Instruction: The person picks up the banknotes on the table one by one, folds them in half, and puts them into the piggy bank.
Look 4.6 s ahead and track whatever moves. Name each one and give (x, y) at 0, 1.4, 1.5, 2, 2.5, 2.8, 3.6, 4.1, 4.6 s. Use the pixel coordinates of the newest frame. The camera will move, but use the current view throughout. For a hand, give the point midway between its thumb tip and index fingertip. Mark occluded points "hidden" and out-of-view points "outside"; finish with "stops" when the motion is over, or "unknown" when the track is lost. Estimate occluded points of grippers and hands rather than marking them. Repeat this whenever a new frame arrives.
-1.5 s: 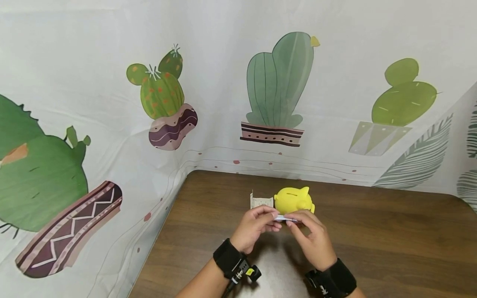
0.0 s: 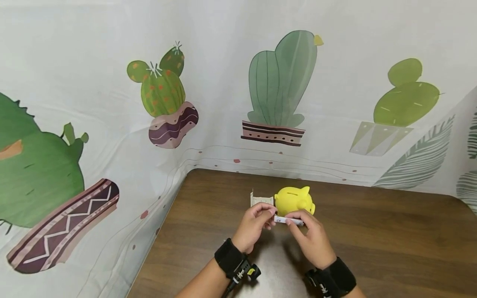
pale lilac-white banknote: (288, 220) (298, 193) (298, 193) (297, 193) (295, 193) (293, 192) hidden hidden hidden
right hand: (283, 219) (295, 192) (294, 192) (293, 193) (290, 193) (287, 191) (281, 193) stops

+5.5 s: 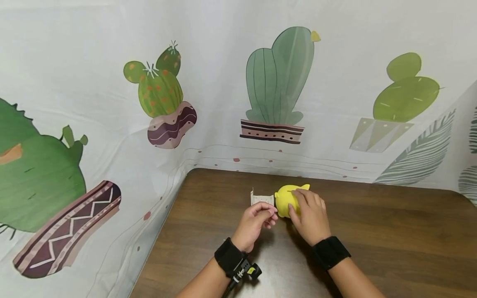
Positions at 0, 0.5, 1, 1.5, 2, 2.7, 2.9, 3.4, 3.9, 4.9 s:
beige banknote: (262, 199) (262, 199) (262, 199) (263, 204) (263, 204) (262, 207) (263, 207) (269, 210) (274, 212) (280, 216)
left hand: (272, 211) (272, 212) (265, 205) (258, 201) (255, 201) (251, 197) (252, 196) (257, 198) (262, 200) (269, 204)
right hand: (287, 199) (286, 198) (288, 199) (294, 200) (300, 201) (301, 200) (299, 200) (291, 207) (281, 217) (282, 220)

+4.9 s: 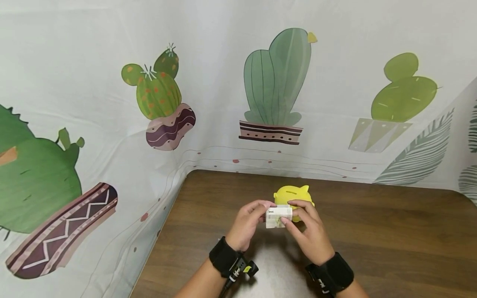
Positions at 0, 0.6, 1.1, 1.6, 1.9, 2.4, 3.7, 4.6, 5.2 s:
left hand: (268, 205) (270, 209) (267, 207) (266, 206) (267, 207) (270, 210) (273, 214) stops
right hand: (281, 221) (281, 218) (282, 210) (279, 220) (277, 221) (280, 214) (278, 217) (277, 221) (281, 221)

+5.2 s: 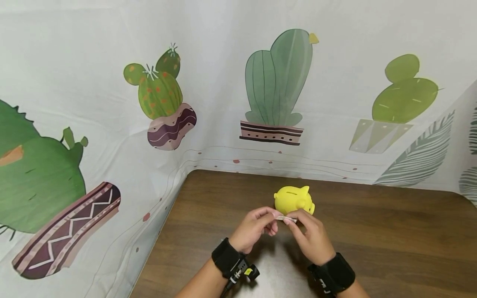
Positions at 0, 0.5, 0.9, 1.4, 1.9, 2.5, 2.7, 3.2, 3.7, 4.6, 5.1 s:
beige banknote: (285, 219) (284, 221) (284, 220) (285, 220) (286, 217) (295, 199) (299, 193) (297, 192) (295, 193) (290, 191) hidden
left hand: (276, 216) (274, 216) (275, 215) (276, 219) (274, 216) (268, 211) stops
right hand: (281, 221) (278, 223) (279, 220) (280, 221) (280, 218) (291, 199) (296, 192) (295, 191) (290, 193) (283, 186) (281, 193)

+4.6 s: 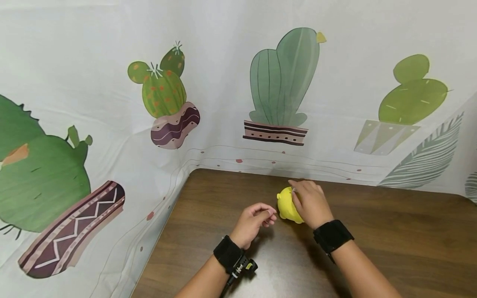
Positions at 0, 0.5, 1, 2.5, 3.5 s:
right hand: (286, 187) (284, 193) (287, 200) (288, 202) unknown

